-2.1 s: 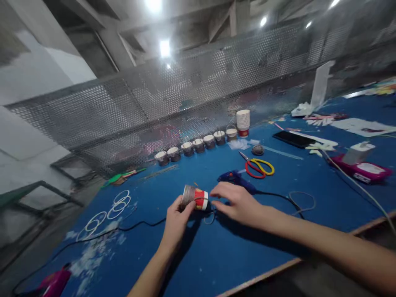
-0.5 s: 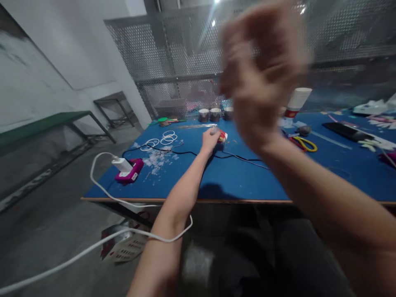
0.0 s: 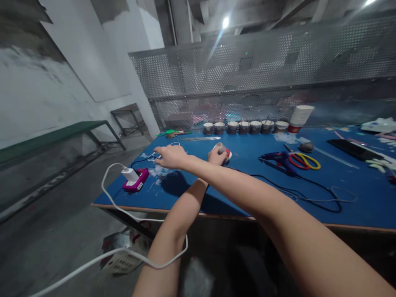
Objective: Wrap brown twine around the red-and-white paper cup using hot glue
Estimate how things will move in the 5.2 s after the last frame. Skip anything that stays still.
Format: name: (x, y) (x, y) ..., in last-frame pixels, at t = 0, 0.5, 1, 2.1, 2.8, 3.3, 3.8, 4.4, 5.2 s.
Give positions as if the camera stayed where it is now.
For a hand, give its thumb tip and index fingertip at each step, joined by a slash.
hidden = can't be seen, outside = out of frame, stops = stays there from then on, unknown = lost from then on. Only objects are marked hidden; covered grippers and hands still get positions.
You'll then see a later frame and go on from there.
red-and-white paper cup partly wrapped in twine: (225, 153) (221, 147) (216, 150) (237, 151) (241, 154) (242, 162) (244, 160) (245, 160) (241, 156)
strand of brown twine: (244, 171) (244, 171) (235, 164) (250, 157) stops
left hand: (225, 150)/(223, 148) (221, 146)/(217, 143) (218, 148)/(215, 149) (236, 155)/(234, 158) (243, 159)/(241, 165) (243, 162)/(241, 166) (241, 157)/(242, 164) (240, 159)/(243, 162) (243, 160)/(241, 162)
right hand: (155, 158)/(156, 157) (237, 151)/(229, 150) (240, 166)/(233, 165) (250, 157)/(248, 150) (251, 159)/(250, 162) (251, 159)/(249, 162) (250, 160)/(247, 162) (250, 158)/(247, 161) (250, 158)/(249, 164)

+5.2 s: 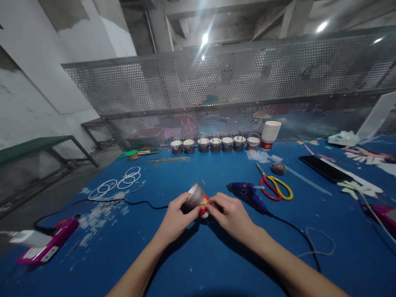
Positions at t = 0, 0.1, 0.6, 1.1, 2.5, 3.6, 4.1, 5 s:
red-and-white paper cup partly wrapped in twine: (198, 200) (198, 201) (200, 206) (200, 210) (195, 193) (203, 198) stops
blue hot glue gun: (246, 194) (246, 194) (246, 194) (246, 194) (246, 194) (244, 207) (237, 216) (233, 222)
strand of brown twine: (207, 205) (207, 205) (207, 205) (206, 205) (216, 253) (253, 234) stops
left hand: (199, 207)/(198, 208) (199, 208)/(199, 208) (200, 210)/(197, 214) (199, 207)/(196, 213) (194, 200)/(193, 201) (203, 200)/(202, 203) (207, 206)/(206, 204) (206, 207)/(207, 209)
right hand: (208, 203)/(207, 211) (208, 204)/(207, 211) (207, 203)/(208, 209) (207, 202)/(208, 209) outside (237, 213)/(241, 217) (233, 222)/(238, 229) (235, 228)/(235, 232)

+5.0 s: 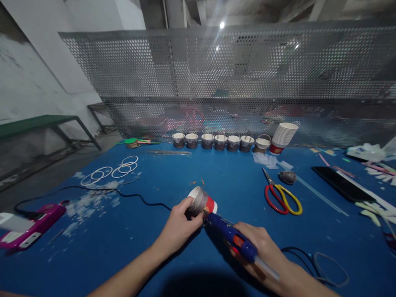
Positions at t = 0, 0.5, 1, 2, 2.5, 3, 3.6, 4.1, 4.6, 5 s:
red-and-white paper cup partly wrapped in twine: (202, 203) (203, 203) (204, 204) (205, 209) (206, 211) (207, 212) (203, 205) (209, 205) (214, 198) (213, 204)
blue hot glue gun: (232, 235) (235, 234) (237, 236) (246, 220) (247, 217) (247, 201) (247, 189) stops
strand of brown twine: (264, 273) (264, 273) (264, 273) (264, 273) (264, 273) (264, 273) (264, 273) (264, 273) (265, 267) (255, 254)
left hand: (202, 213)/(204, 214) (202, 214)/(204, 213) (202, 215)/(204, 215) (199, 220)/(205, 217) (200, 223)/(206, 218) (200, 222)/(206, 216) (203, 212)/(202, 208) (210, 211)/(208, 210) (220, 203)/(218, 206) (221, 214)/(215, 212)
right hand: (233, 243)/(233, 247) (235, 241)/(235, 245) (238, 240)/(240, 249) (240, 228)/(254, 241) (240, 224)/(248, 241) unknown

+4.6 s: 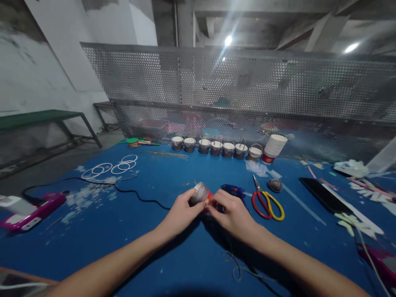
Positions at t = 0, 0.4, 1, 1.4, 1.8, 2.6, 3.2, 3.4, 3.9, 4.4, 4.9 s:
red-and-white paper cup partly wrapped in twine: (202, 197) (201, 203) (200, 207) (200, 207) (200, 206) (199, 209) (202, 204) (201, 207) (202, 207) (200, 207) (195, 194)
strand of brown twine: (230, 247) (225, 240) (223, 243) (224, 243) (225, 243) (226, 245) (228, 246) (228, 246) (229, 247) (229, 248) (197, 237)
left hand: (207, 202)/(205, 205) (207, 212)/(202, 210) (202, 211)/(199, 214) (200, 211)/(200, 215) (198, 210)/(195, 216) (194, 204)/(189, 219) (191, 206)/(195, 209) (194, 210)/(199, 209) (197, 212)/(197, 214) (199, 211)/(195, 212) (193, 198)/(189, 200)
right hand: (209, 205)/(210, 211) (207, 204)/(209, 209) (206, 206)/(207, 209) (205, 205)/(208, 209) (207, 203)/(209, 208) (205, 204)/(209, 208) (208, 201)/(211, 207) (207, 202)/(209, 208) (207, 200)/(209, 205) (208, 202)/(210, 204) (219, 272)/(209, 272)

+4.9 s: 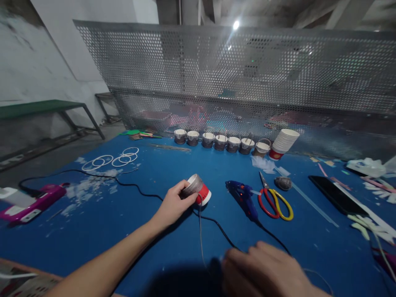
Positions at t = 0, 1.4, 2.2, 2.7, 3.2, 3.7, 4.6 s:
red-and-white paper cup partly wrapped in twine: (198, 191) (206, 198) (207, 200) (207, 202) (208, 204) (208, 207) (208, 210)
blue hot glue gun: (242, 196) (242, 226) (239, 231) (247, 224) (246, 228) (249, 228) (253, 218)
left hand: (197, 195)/(192, 197) (204, 207)/(204, 207) (204, 208)/(202, 210) (203, 210)/(206, 209) (201, 213)/(206, 212) (201, 216)/(205, 214) (200, 219)/(206, 216)
right hand: (226, 279)/(214, 279) (232, 231)/(240, 242) (234, 236)/(235, 243) (236, 228)/(250, 242) (237, 230)/(250, 244) (240, 232)/(252, 246) (245, 225)/(251, 240)

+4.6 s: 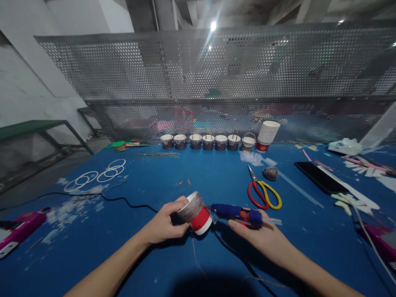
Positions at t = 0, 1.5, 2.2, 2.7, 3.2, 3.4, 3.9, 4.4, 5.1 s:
red-and-white paper cup partly wrapped in twine: (196, 214) (183, 197) (193, 209) (194, 214) (194, 217) (194, 218) (195, 217) (193, 220) (191, 209)
blue hot glue gun: (237, 215) (235, 195) stops
strand of brown twine: (195, 256) (194, 239) (201, 211) (200, 212) (200, 212) (201, 211) (202, 211) (203, 209) (228, 269)
left hand: (188, 224)/(195, 220) (183, 212)/(187, 215) (192, 214)/(192, 218) (195, 221)/(194, 222) (193, 220)/(190, 222) (193, 218)/(187, 223) (192, 220)/(188, 224) (185, 203)/(189, 219) (182, 201)/(190, 201)
right hand: (230, 223)/(238, 237) (188, 220)/(187, 212) (202, 210)/(200, 215) (201, 209)/(201, 216) (201, 210)/(201, 215) (202, 208)/(202, 215) (203, 208)/(203, 215) (205, 208)/(203, 215) (197, 218)/(199, 201)

